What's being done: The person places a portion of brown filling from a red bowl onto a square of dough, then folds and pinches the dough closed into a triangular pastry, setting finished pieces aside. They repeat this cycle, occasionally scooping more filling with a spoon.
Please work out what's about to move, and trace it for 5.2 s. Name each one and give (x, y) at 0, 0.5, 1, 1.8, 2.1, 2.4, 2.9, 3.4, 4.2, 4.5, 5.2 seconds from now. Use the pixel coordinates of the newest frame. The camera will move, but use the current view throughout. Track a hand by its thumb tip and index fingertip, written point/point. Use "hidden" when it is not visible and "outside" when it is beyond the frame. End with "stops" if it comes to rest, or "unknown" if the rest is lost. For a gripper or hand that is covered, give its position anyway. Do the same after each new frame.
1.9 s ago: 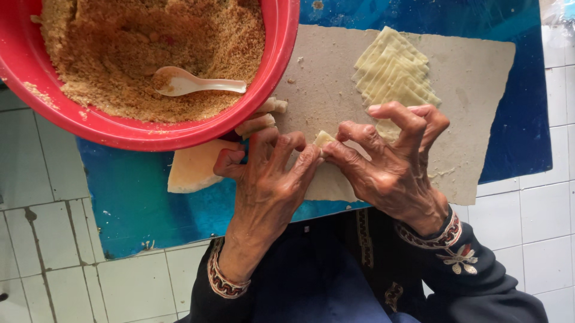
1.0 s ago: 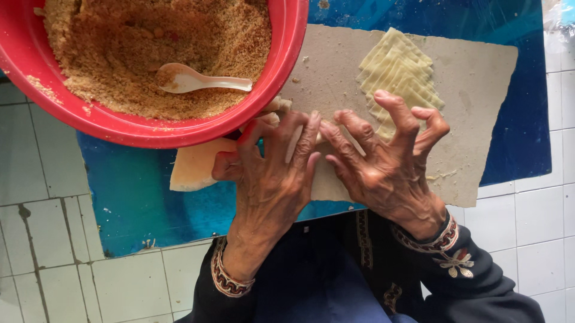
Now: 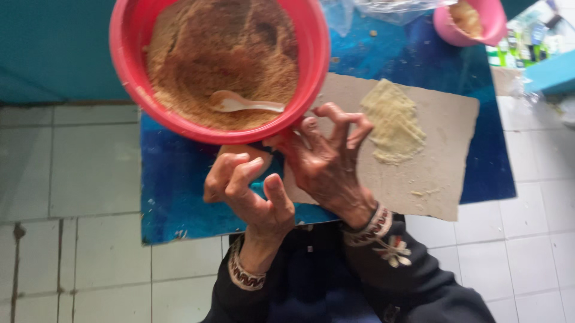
white plastic spoon: (243, 103) (243, 103) (243, 103) (243, 103) (243, 103) (243, 103) (248, 100) (229, 86) (266, 65) (248, 88) (247, 105)
pale dough wrapper: (314, 148) (298, 151) (281, 154) stops
pale dough wrapper: hidden (390, 146) (385, 140) (348, 166) (344, 179) (350, 177) (342, 183) stops
left hand: (277, 175)/(256, 161) (308, 170)/(295, 158) (359, 183)/(368, 148) (322, 189)/(332, 161) (310, 196)/(320, 189) (332, 189)/(326, 184) (331, 186)/(330, 178) stops
right hand: (285, 146)/(273, 133) (381, 168)/(388, 158) (391, 144)/(396, 139) (339, 182)/(346, 176) (336, 205)/(342, 193) (354, 142)/(355, 138) (268, 96)/(273, 90) (248, 82)/(238, 69) (282, 57)/(284, 57) (264, 76)/(254, 71) (257, 86)/(261, 97)

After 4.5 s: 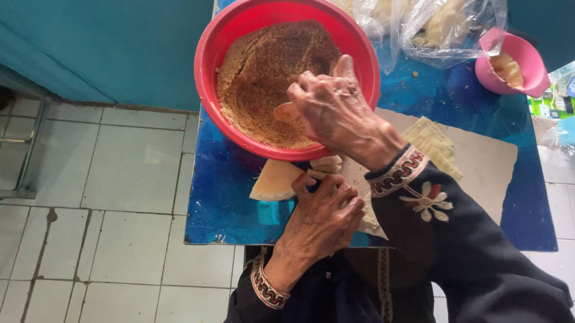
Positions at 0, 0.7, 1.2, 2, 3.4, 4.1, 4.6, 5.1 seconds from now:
white plastic spoon: (291, 111) (287, 127) (354, 129) (373, 206) (392, 213) (315, 138) (274, 118) (274, 118)
pale dough wrapper: (370, 218) (370, 218) (370, 218) (370, 218) (376, 208) stops
left hand: (357, 216)/(359, 205) (357, 214)/(357, 204) (345, 221)/(348, 207) (324, 189)/(328, 178) (345, 220)/(342, 214) (337, 219)/(341, 197) (340, 218)/(336, 214) (341, 216)/(337, 213)
right hand: (307, 103)/(298, 97) (300, 111)/(301, 121) (373, 130)/(372, 125) (393, 212)/(389, 201) (411, 215)/(408, 212) (336, 152)/(336, 136) (393, 212)/(400, 204) (386, 216)/(392, 213)

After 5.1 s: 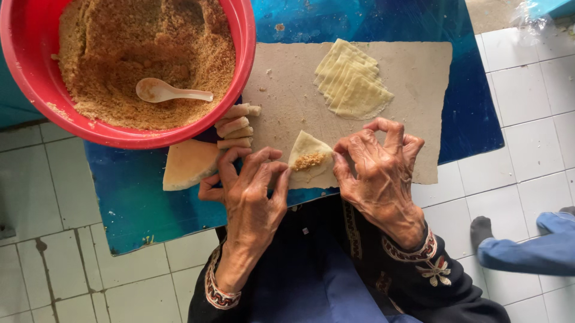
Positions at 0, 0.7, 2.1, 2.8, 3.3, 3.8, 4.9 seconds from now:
pale dough wrapper: (311, 158) (305, 153) (303, 145) stops
left hand: (289, 172)/(283, 170) (298, 169)/(295, 150) (300, 174)/(301, 163) (295, 165)/(297, 157) (300, 168)/(300, 157) (295, 166)/(297, 153) (293, 170)/(298, 155)
right hand: (336, 157)/(339, 153) (320, 169)/(317, 157) (313, 169)/(301, 154) (312, 159)/(312, 150) (309, 168)/(308, 151) stops

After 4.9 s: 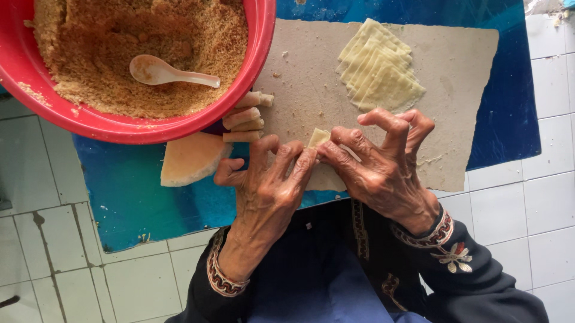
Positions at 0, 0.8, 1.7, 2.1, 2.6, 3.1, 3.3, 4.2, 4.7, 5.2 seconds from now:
pale dough wrapper: (318, 141) (318, 138) (307, 123) (286, 127) (254, 132) (217, 138) stops
pale dough wrapper: hidden hidden hidden hidden (377, 85) (362, 85) (364, 86) (368, 95) (433, 53) (313, 143)
left hand: (303, 165)/(310, 150) (303, 161)/(304, 138) (284, 142)/(273, 112) (256, 134)/(221, 126) (248, 163)/(223, 130) (337, 148)/(342, 119) (348, 135)/(350, 97) (350, 136)/(340, 106) (351, 134)/(344, 103) (295, 156)/(300, 148)
right hand: (321, 160)/(325, 146) (326, 152)/(326, 137) (315, 135)/(309, 101) (281, 112)/(277, 96) (363, 104)/(362, 98) (369, 105)/(374, 99) (371, 104)/(374, 97) (383, 95)/(387, 90) (458, 28)/(443, 40) (323, 166)/(320, 152)

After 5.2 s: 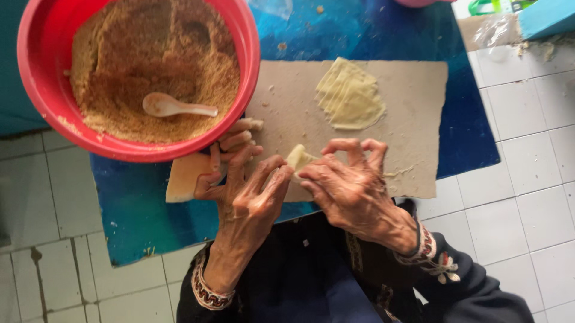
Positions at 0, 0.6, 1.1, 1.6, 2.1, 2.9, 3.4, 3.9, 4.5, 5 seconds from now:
white plastic spoon: (176, 107) (176, 107) (176, 107) (176, 107) (176, 107) (192, 103) (167, 69) (187, 74) (345, 162) (334, 171)
pale dough wrapper: (300, 161) (303, 167) (301, 141) (309, 145) (320, 151) (320, 171) stops
left hand: (286, 173)/(289, 166) (283, 186)/(283, 180) (294, 144)/(290, 138) (297, 145)/(293, 147) (293, 166)/(301, 152) (304, 191)/(310, 170) (310, 188)/(315, 169) (305, 190)/(311, 168) (293, 186)/(297, 178) (290, 187)/(296, 179)
right hand: (311, 181)/(307, 168) (315, 192)/(318, 161) (304, 180)/(310, 142) (311, 152)/(319, 139) (338, 149)/(343, 151) (216, 94)/(228, 90) (185, 56)/(174, 45) (202, 64)/(208, 67) (352, 159)/(355, 154) (351, 168)/(346, 163)

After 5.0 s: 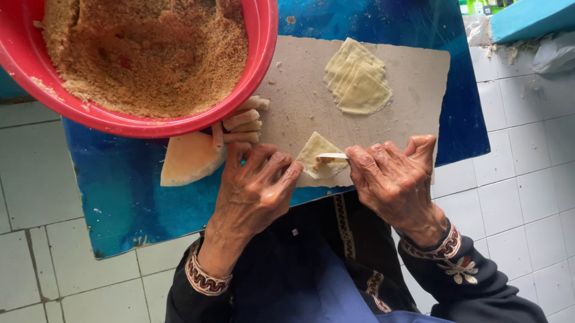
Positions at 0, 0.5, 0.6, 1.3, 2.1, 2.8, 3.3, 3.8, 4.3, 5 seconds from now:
white plastic spoon: (338, 157) (342, 159) (344, 159) (346, 170) (351, 160) (159, 70) stops
pale dough wrapper: (321, 157) (321, 156) (322, 156) (323, 156) (322, 156) (323, 157) (315, 161) (312, 159) (309, 163) (309, 162)
left hand: (290, 173)/(298, 165) (291, 172)/(297, 165) (291, 172)/(297, 165) (293, 172)/(297, 168) (294, 172)/(298, 167) (291, 172)/(297, 166) (284, 187)/(300, 170) (300, 182)/(314, 167) (297, 178)/(293, 159) (291, 174)/(293, 168)
right hand: (353, 154)/(350, 149) (361, 159)/(356, 152) (363, 158)/(358, 153) (361, 170)/(358, 164) (364, 155)/(361, 149) (345, 138)/(349, 128) (338, 171)/(341, 163) (324, 174)/(323, 158) (321, 176)/(326, 163) (320, 176)/(322, 165)

